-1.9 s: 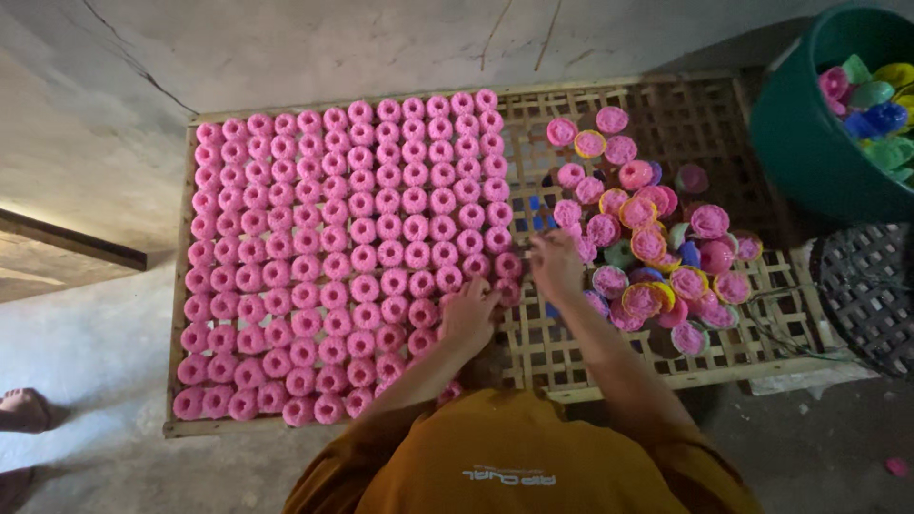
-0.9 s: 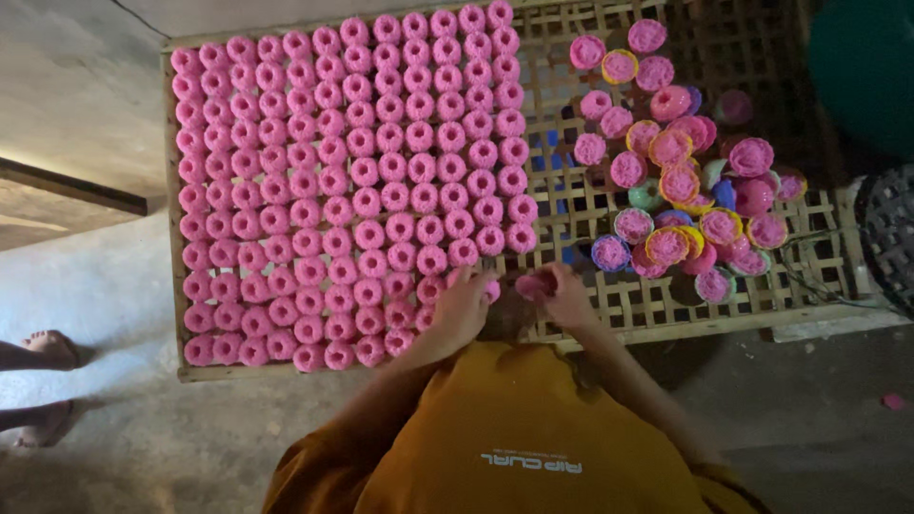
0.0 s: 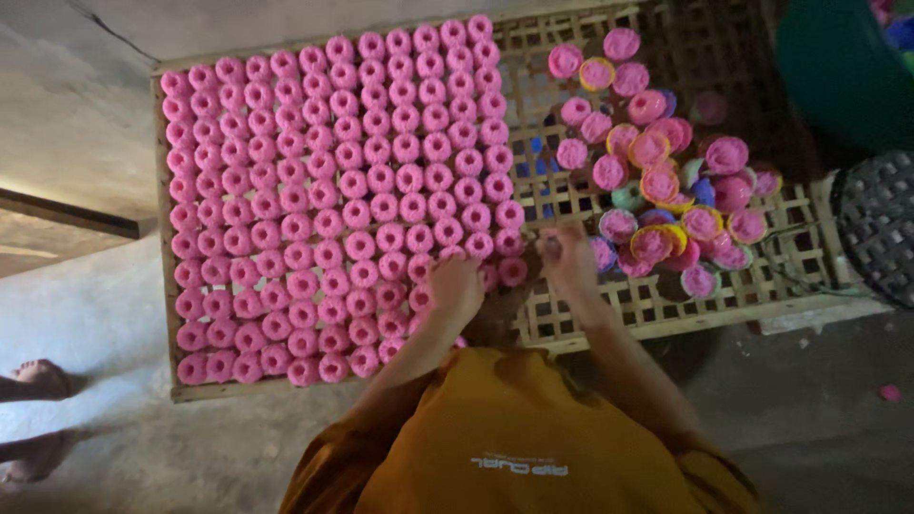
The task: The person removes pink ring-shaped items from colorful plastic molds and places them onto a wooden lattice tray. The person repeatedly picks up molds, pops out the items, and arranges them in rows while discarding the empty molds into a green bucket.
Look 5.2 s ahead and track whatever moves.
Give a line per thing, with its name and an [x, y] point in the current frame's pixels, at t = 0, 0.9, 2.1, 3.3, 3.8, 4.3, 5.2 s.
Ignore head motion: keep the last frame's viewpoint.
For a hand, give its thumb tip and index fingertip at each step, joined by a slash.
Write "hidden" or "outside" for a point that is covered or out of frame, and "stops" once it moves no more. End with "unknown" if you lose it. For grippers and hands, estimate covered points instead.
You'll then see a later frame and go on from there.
pink ring: [571, 153] [477, 309] [488, 307] [484, 309] [484, 309] hidden hidden
pink ring: [596, 127] [596, 127] [516, 305] [507, 309] [515, 302] stops
pink ring: [576, 111] [576, 111] [576, 111] [451, 323] [484, 338] stops
pink ring: [598, 255] [598, 255] [598, 255] [598, 255] [598, 255] [585, 269] [563, 292]
blue plastic mold: [603, 257] [603, 257] [603, 257] [603, 257] [603, 257] [581, 264] [592, 231]
left hand: [479, 273]/[475, 264] [482, 307]/[479, 297] [484, 309]/[476, 300] [454, 327]/[453, 312] [476, 334]/[477, 322] [497, 314]/[498, 304] [496, 316]/[495, 304]
right hand: [539, 239]/[545, 225] [536, 219]/[536, 205] [518, 299]/[525, 291] [515, 306]/[515, 289] [488, 353]/[492, 335] [577, 269]/[584, 243] [569, 297]/[570, 276]

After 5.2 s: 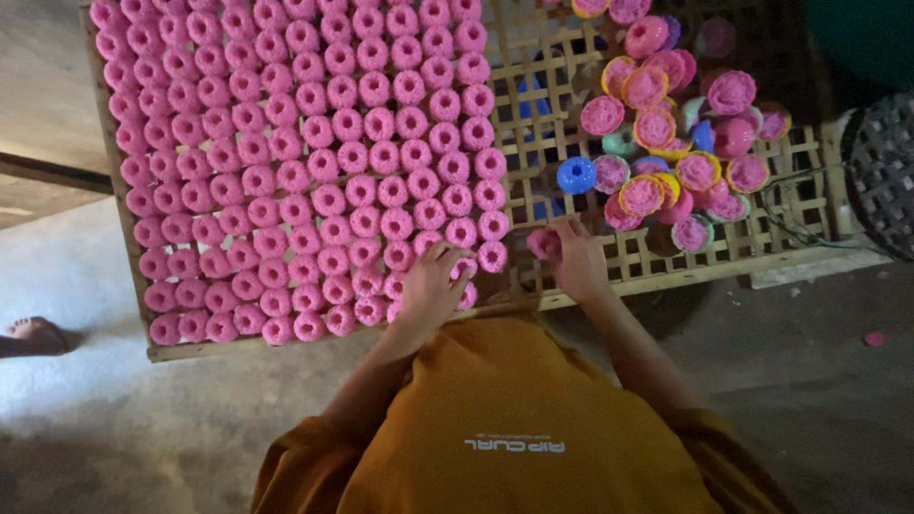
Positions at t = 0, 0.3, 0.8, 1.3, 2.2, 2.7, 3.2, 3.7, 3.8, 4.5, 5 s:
pink ring: [543, 244] [497, 294] [495, 287] [494, 285] hidden hidden hidden hidden hidden hidden hidden
blue plastic mold: [576, 176] [576, 176] [576, 176] [558, 177] [613, 86] [648, 29] [613, 79] stops
yellow plastic mold: [590, 6] [590, 6] [590, 6] [590, 6] [590, 6] outside [565, 54] [529, 49] [532, 20] outside hidden
pink plastic mold: hidden hidden hidden outside outside outside outside outside [591, 5] outside outside
pink plastic mold: hidden hidden hidden outside outside outside outside outside outside outside [531, 65]
coral plastic mold: [646, 36] [646, 36] [646, 36] [646, 36] [648, 28] [665, 13] outside stops
left hand: [470, 271]/[470, 258] [468, 293]/[469, 280] [476, 283]/[480, 274] [480, 189]/[478, 182] [507, 102]/[501, 80] [582, 7]/outside [546, 65]/[544, 44] [511, 65]/[511, 43] [511, 49]/[509, 22] outside [521, 72]/[518, 49]
right hand: [550, 250]/[551, 227] [504, 286]/[511, 275] [510, 274]/[510, 258] [553, 189]/[556, 151] [648, 36]/[641, 21] [651, 47]/[649, 31] outside outside [593, 8]/outside outside [614, 14]/[602, 2]

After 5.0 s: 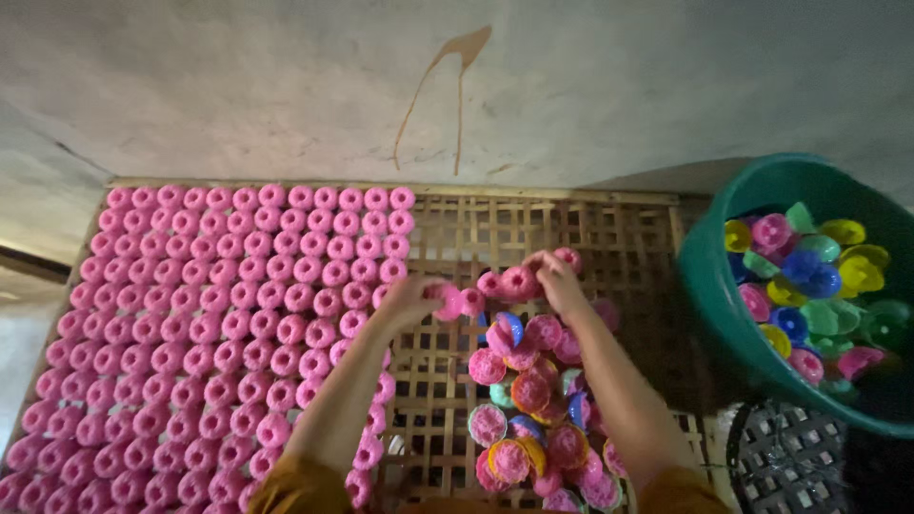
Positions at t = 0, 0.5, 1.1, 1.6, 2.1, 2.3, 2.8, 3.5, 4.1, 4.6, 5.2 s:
blue plastic mold: [510, 328] [510, 328] [510, 328] [485, 340] [460, 352] [441, 336] [436, 332] [774, 317] stops
pink plastic mold: [444, 300] [420, 312] [486, 289] [797, 275] hidden hidden hidden hidden hidden hidden hidden
coral plastic mold: [566, 260] [566, 260] [544, 270] [812, 289] hidden hidden hidden hidden hidden hidden hidden
green plastic mold: [604, 313] [604, 313] [604, 313] [604, 313] [580, 325] [573, 274] [556, 290] [828, 319] hidden hidden hidden
pink plastic mold: hidden hidden hidden [580, 361] [580, 361] [580, 361] [580, 361] [580, 361] [570, 305] [863, 288] [867, 342]
left hand: [437, 303]/[439, 283] [420, 317]/[418, 294] [485, 301]/[476, 267] [508, 346]/[521, 322] [461, 360]/[454, 337] [448, 345]/[442, 334] [445, 346]/[425, 329] [479, 371]/[472, 334] [434, 382]/[433, 367] [465, 362]/[480, 318] [466, 349]/[464, 324]
right hand: [520, 273]/[513, 261] [483, 305]/[492, 281] [538, 271]/[538, 247] [727, 279]/[826, 251] [583, 313]/[586, 308] [568, 297]/[577, 277] [543, 312]/[559, 281] [647, 292]/[690, 274] [555, 318]/[576, 296] [740, 304]/[815, 305] [564, 355]/[574, 329]

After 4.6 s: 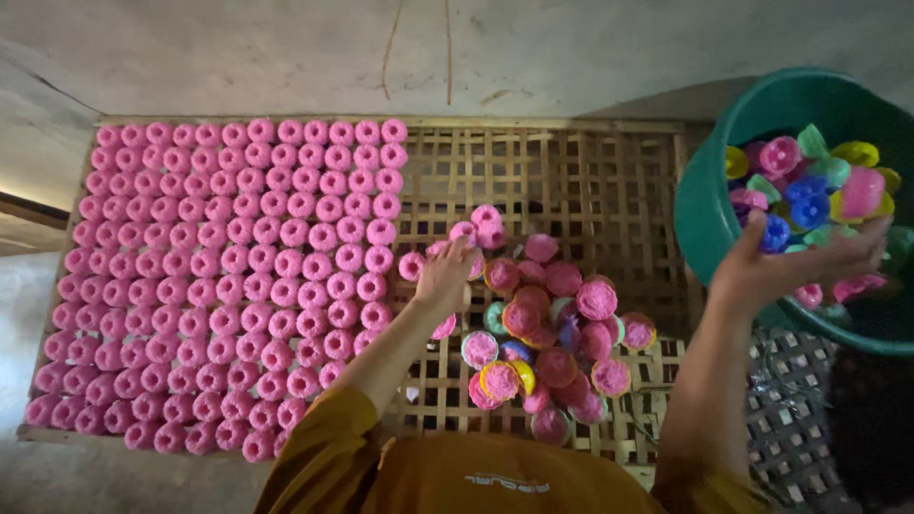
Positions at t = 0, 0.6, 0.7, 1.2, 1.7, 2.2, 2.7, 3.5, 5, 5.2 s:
pink plastic mold: [861, 191] [863, 259] stops
yellow plastic mold: [464, 269] [462, 277] [465, 261] [500, 252] [590, 190] [430, 157] [430, 157] [430, 157] [621, 233] [782, 210]
coral plastic mold: [563, 278] [561, 273] [559, 240] [531, 239] [606, 225] hidden hidden hidden hidden hidden
yellow plastic mold: [501, 274] [501, 274] [501, 274] [502, 274] [503, 274] [495, 277] [443, 269] [481, 265] [622, 235] [783, 211]
yellow plastic mold: hidden hidden hidden [590, 287] [590, 287] [574, 300] [579, 304] [569, 264] [622, 238] [783, 213]
left hand: [460, 295]/[475, 251] [461, 281]/[459, 257] [464, 274]/[461, 248] [501, 266]/[494, 228] [486, 295]/[507, 279] [491, 289]/[496, 259] [442, 277]/[448, 250] [475, 275]/[478, 250] [561, 293]/[580, 274] [514, 299]/[523, 276]
right hand: [735, 222]/[813, 221] [557, 284]/[568, 258] [557, 263]/[574, 236] [522, 261]/[533, 222] [622, 246]/[646, 211] [581, 301]/[574, 285] [574, 313]/[575, 285] [561, 274]/[582, 241] [628, 239]/[641, 214] [741, 222]/[830, 207]

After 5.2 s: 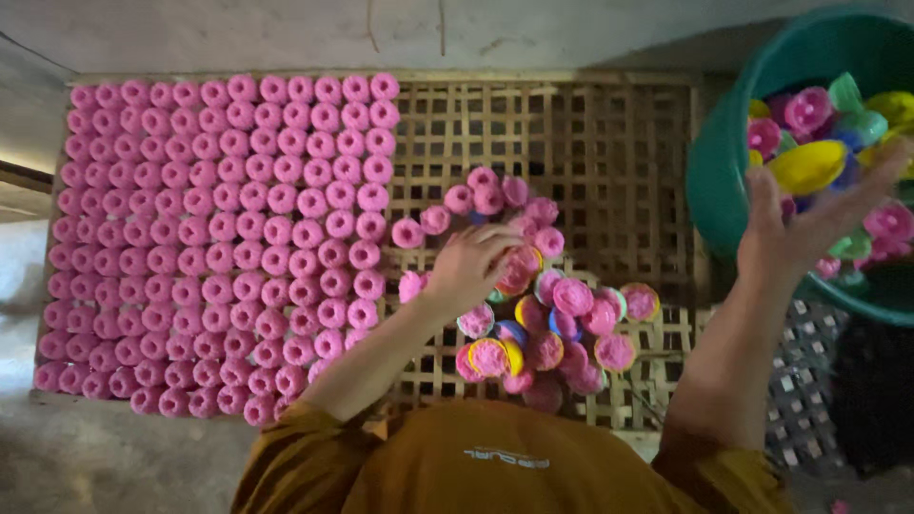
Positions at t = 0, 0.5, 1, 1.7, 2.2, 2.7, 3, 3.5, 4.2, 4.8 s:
orange plastic mold: [511, 277] [495, 294] [477, 310] [455, 234] [579, 226] [790, 177] stops
yellow plastic mold: [526, 260] [515, 260] [527, 282] [526, 214] [582, 229] [813, 189] stops
pink ring: [407, 233] [407, 233] [407, 233] [407, 233] [407, 233] [414, 231] [411, 181] [414, 83] stops
pink ring: [514, 191] [514, 191] [514, 191] [514, 191] [514, 191] [514, 191] [482, 182] [452, 87] [444, 92] [444, 92]
pink ring: [434, 220] [434, 220] [434, 220] [434, 220] [434, 220] [434, 220] [434, 220] [434, 220] [441, 226] [419, 137]
pink ring: [458, 200] [458, 200] [458, 200] [458, 200] [458, 200] [458, 200] [458, 200] [458, 200] [460, 201] [456, 121]
left hand: [512, 264]/[521, 241] [494, 303]/[486, 267] [482, 325]/[474, 291] [468, 252]/[453, 225] [547, 285]/[543, 245] [414, 237]/[408, 218] [414, 184]/[407, 173] [411, 77]/[406, 62] [449, 239]/[439, 226] [434, 143]/[425, 126]
right hand: [759, 180]/[862, 162] [534, 262]/[516, 245] [541, 283]/[519, 260] [519, 238]/[536, 215] [581, 237]/[591, 212] [540, 175]/[538, 160] [486, 178]/[486, 169] [449, 75]/[463, 60] [483, 208]/[468, 201] [460, 119]/[474, 109]

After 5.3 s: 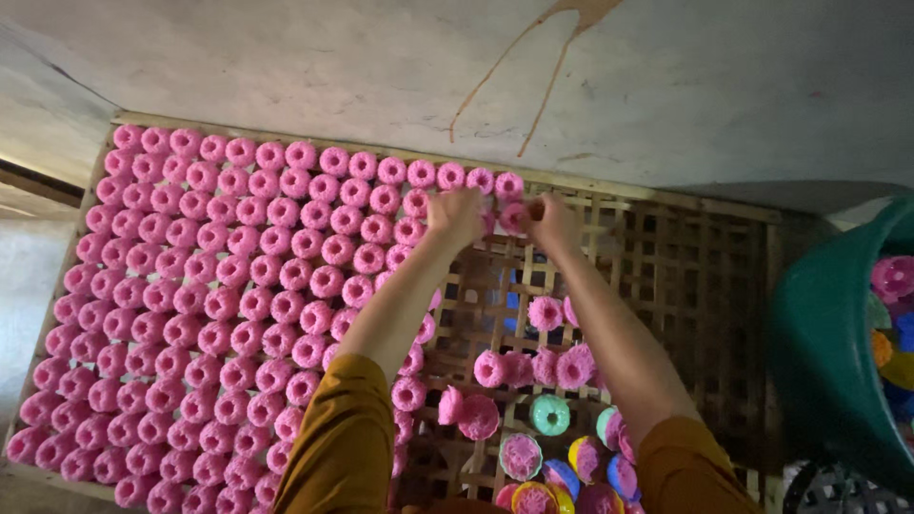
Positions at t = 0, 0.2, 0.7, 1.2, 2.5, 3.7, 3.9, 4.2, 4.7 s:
pink ring: [544, 313] [544, 313] [544, 313] [488, 264] [474, 241] stops
pink ring: [573, 310] [573, 310] [573, 310] [574, 281] [503, 248] stops
pink ring: [488, 368] [488, 368] [488, 368] [488, 368] [473, 293] [466, 268] stops
pink ring: [516, 368] [516, 368] [516, 368] [516, 368] [518, 296] [496, 278] stops
pink ring: [450, 407] [450, 407] [450, 407] [450, 407] [450, 407] [450, 407] [440, 376] [470, 317] [463, 303]
pink ring: [544, 367] [544, 367] [544, 367] [544, 367] [544, 367] [540, 362] [522, 347] [503, 317] [491, 320]
left hand: [478, 218]/[480, 205] [474, 202]/[469, 179] [495, 236]/[494, 228] [485, 259]/[481, 256] [466, 293]/[460, 272] [452, 405]/[450, 374] [440, 371]/[438, 343] [472, 306]/[467, 288] [460, 282]/[458, 274]
right hand: [510, 209]/[525, 205] [504, 205]/[519, 203] [551, 247]/[551, 239] [568, 283]/[580, 265] [518, 306]/[519, 281] [544, 347]/[525, 334] [525, 330]/[519, 311] [496, 291]/[509, 280] [488, 291]/[498, 282]

